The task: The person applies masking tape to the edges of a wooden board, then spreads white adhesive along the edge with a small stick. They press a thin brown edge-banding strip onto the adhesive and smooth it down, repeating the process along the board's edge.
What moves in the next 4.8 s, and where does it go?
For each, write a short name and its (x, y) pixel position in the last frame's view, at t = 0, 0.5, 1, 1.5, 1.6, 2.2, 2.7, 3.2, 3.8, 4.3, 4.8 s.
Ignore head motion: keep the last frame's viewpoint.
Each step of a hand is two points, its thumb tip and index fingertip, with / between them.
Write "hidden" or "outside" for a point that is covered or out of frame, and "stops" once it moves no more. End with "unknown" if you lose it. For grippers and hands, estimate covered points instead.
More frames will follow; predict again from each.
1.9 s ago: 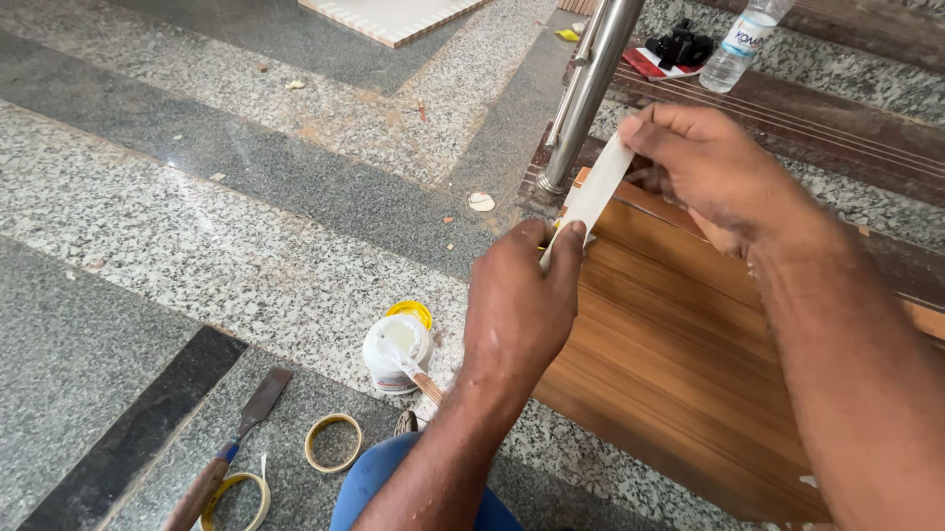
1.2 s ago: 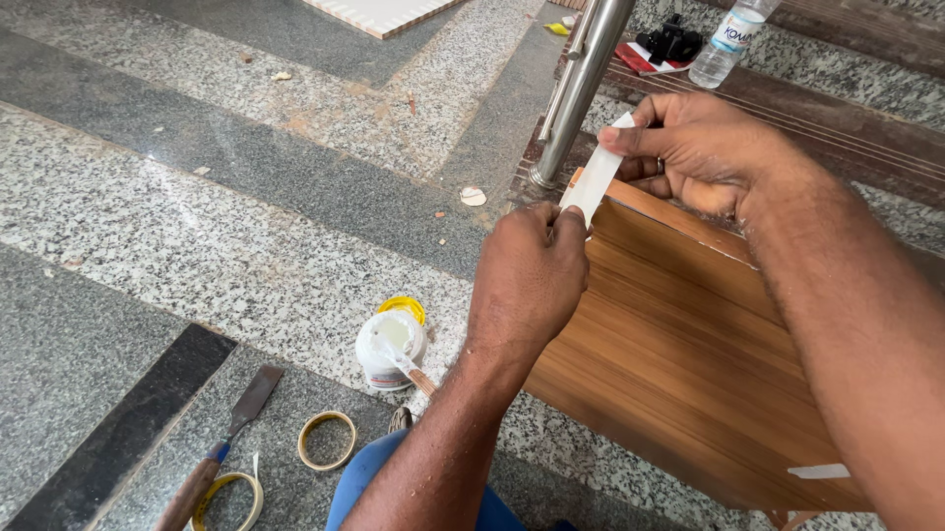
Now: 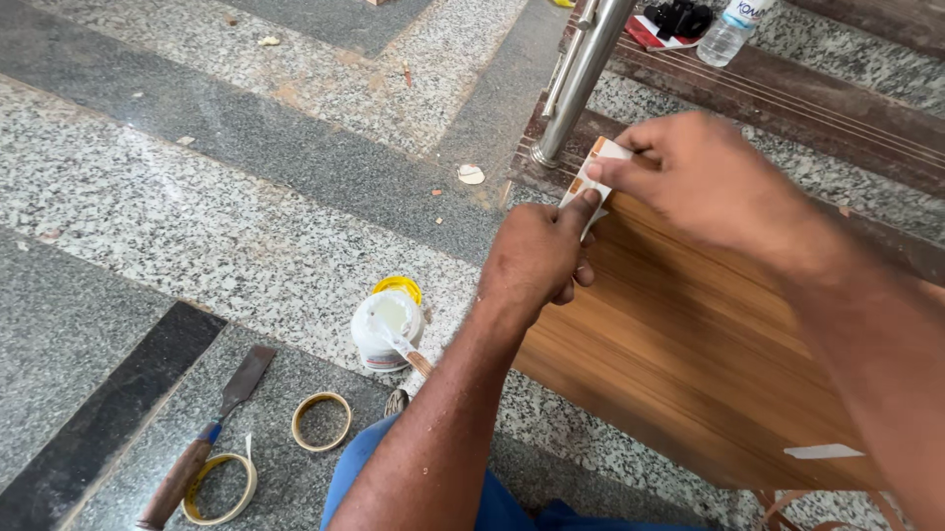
masking tape roll: (588, 309) (595, 351) (528, 170) (506, 72) (547, 53) (608, 105) (604, 68) (577, 420) (602, 335) (659, 272) (621, 260)
wood-grain laminated board: (716, 332) (705, 332) (695, 329) (698, 328) (694, 330) (696, 334) (706, 332) (717, 338) stops
left hand: (593, 194)/(588, 251) (610, 287)/(620, 333) (554, 193)/(553, 143) (549, 97)/(538, 78) (582, 40)/(578, 43) (640, 12)/(649, 103) outside/(630, 30) (606, 424)/(586, 426) (610, 381)/(623, 362) (672, 324)/(662, 318) (656, 263)/(650, 283)
right hand: (603, 174)/(615, 189) (583, 202)/(626, 152) (623, 223)/(671, 201) (617, 226)/(674, 206) (616, 226)/(672, 204) (611, 233)/(665, 215) (623, 227)/(672, 209) (677, 222)/(692, 202) (696, 238)/(686, 186) (709, 218)/(692, 226) (700, 154)/(694, 154)

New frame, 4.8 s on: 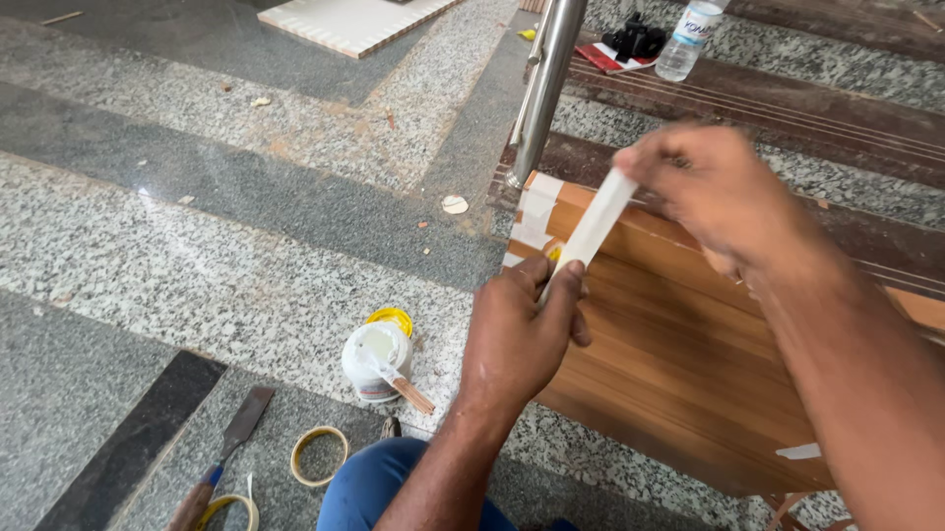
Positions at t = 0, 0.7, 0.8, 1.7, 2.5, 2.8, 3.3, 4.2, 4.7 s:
masking tape roll: (558, 268) (568, 257) (564, 262) (569, 287) (676, 290) (641, 263) (636, 293) (638, 366) hidden
left hand: (587, 268)/(589, 288) (579, 263)/(597, 289) (575, 261)/(590, 287) (568, 239)/(576, 287) (686, 304)/(675, 283) (641, 255)/(641, 289) (631, 267)/(624, 313) (630, 304)/(649, 344) (576, 501)/(563, 473)
right hand: (619, 166)/(619, 167) (594, 171)/(609, 176) (592, 185)/(603, 190) (574, 241)/(619, 224) (689, 230)/(691, 245) (666, 169)/(670, 178) (641, 220)/(627, 238) (622, 261)/(669, 235) (646, 241)/(654, 243)

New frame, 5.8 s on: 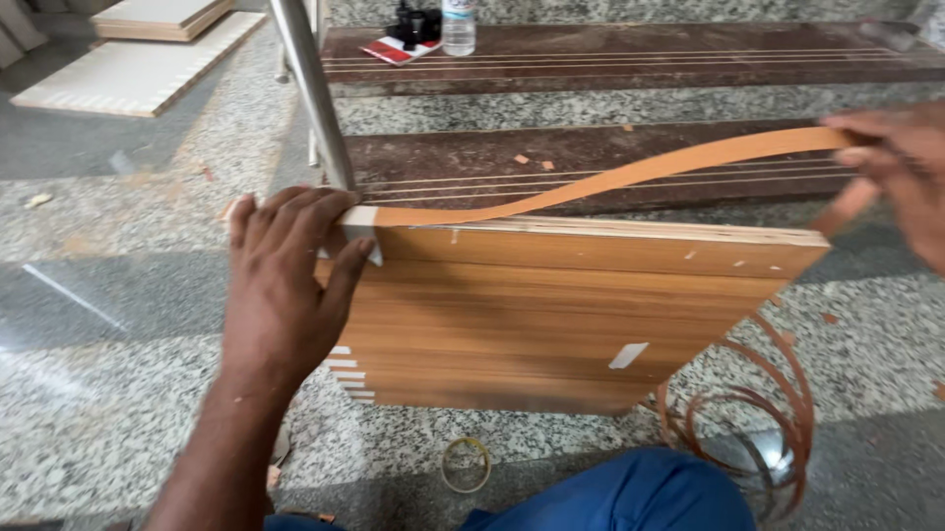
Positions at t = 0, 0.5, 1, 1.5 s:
brown edge-banding strip: (679, 159) (619, 157) (597, 211) (598, 209)
right hand: (846, 152)/(823, 129) (744, 158)/(737, 136) (687, 204)/(677, 190) (848, 297)/(780, 242)

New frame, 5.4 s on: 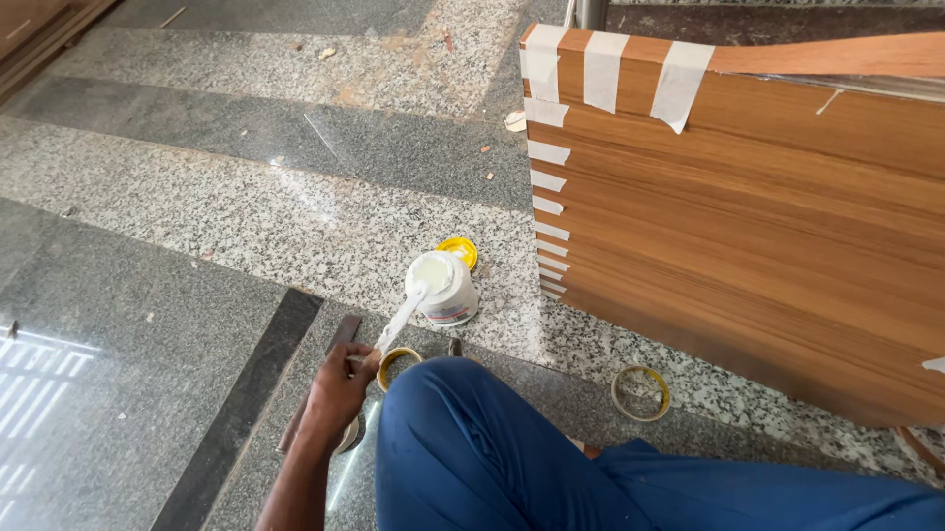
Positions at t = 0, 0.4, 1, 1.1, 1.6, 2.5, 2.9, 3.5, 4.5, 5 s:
brown edge-banding strip: (871, 55) (871, 55) (871, 55) (871, 55) outside outside outside outside outside outside
glue spreader stick: (396, 324) (390, 313) (592, 206) (600, 202) (623, 167) (609, 130) (646, 151) (603, 106) (719, 155) (752, 92)
left hand: (376, 362)/(367, 354) (381, 343)/(374, 332) (556, 309)/(547, 279) (565, 303)/(559, 275) (553, 255)/(542, 229) (578, 213)/(548, 180) (599, 245)/(572, 208) (549, 182)/(524, 152) (630, 248)/(608, 216) (712, 200)/(670, 177)

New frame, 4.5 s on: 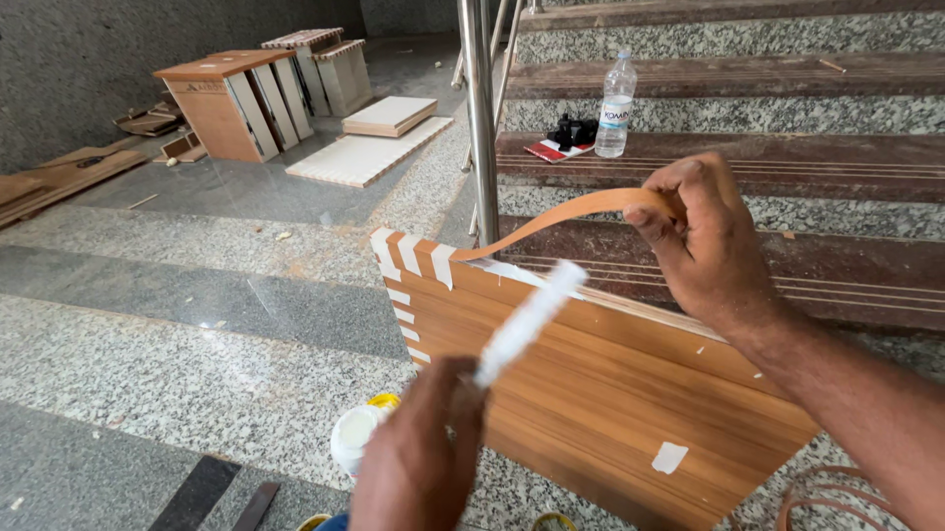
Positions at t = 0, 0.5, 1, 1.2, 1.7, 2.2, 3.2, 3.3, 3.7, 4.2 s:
brown edge-banding strip: (591, 202) (593, 202) (610, 223) (611, 222) (621, 219) (641, 218) (667, 222) (670, 223) stops
glue spreader stick: (521, 327) (533, 295) (513, 293) (509, 285) (570, 310) (547, 300) (641, 333) (666, 333) (646, 355) (557, 305)
left hand: (476, 384)/(467, 365) (520, 353)/(502, 340) (485, 341)/(472, 337) (488, 321)/(471, 315) (559, 376)/(540, 362) (522, 343)/(507, 334) (606, 389)/(588, 375) (621, 397)/(602, 380) (609, 432)/(588, 405) (541, 340)/(521, 331)
right hand: (630, 214)/(652, 193) (626, 218)/(648, 195) (666, 243)/(693, 225) (671, 243)/(689, 223) (679, 234)/(702, 199) (698, 234)/(728, 203) (723, 237)/(759, 203) (726, 232)/(766, 198) (730, 238)/(775, 202) (730, 250)/(773, 212)

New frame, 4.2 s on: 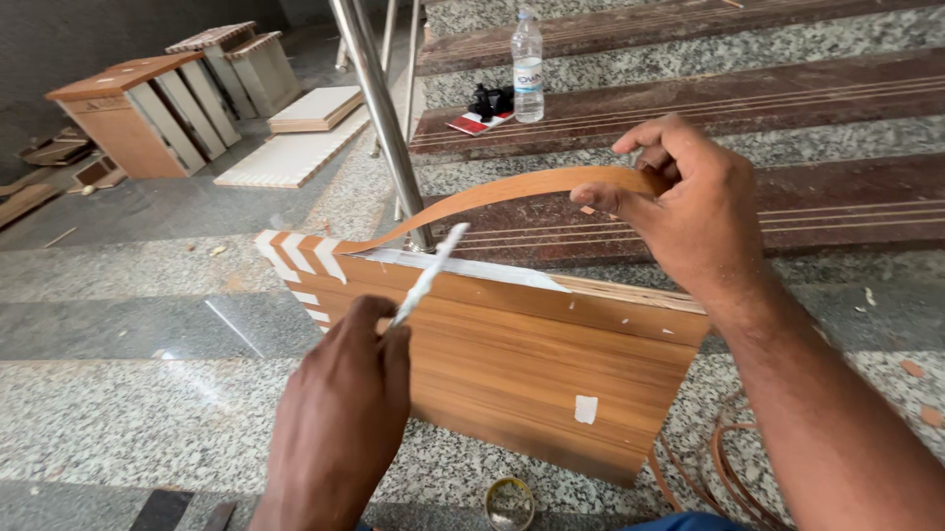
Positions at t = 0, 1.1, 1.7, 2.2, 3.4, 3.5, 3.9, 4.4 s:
brown edge-banding strip: (520, 184) (551, 187) (564, 185) (575, 182) (542, 248) stops
glue spreader stick: (424, 282) (480, 295) (579, 329) (604, 305) (598, 317) (612, 330) (617, 280) (633, 385)
left hand: (406, 320)/(394, 313) (463, 356)/(448, 353) (543, 400)/(528, 377) (589, 378)/(570, 345) (579, 405)/(561, 364) (588, 430)/(569, 383) (599, 352)/(598, 348) (586, 456)/(578, 447)
right hand: (584, 201)/(622, 156) (627, 190)/(663, 153) (634, 184)/(672, 144) (654, 166)/(679, 137) (612, 363)/(618, 342) (615, 363)/(622, 339) (616, 366)/(620, 344) (617, 364)/(618, 350)

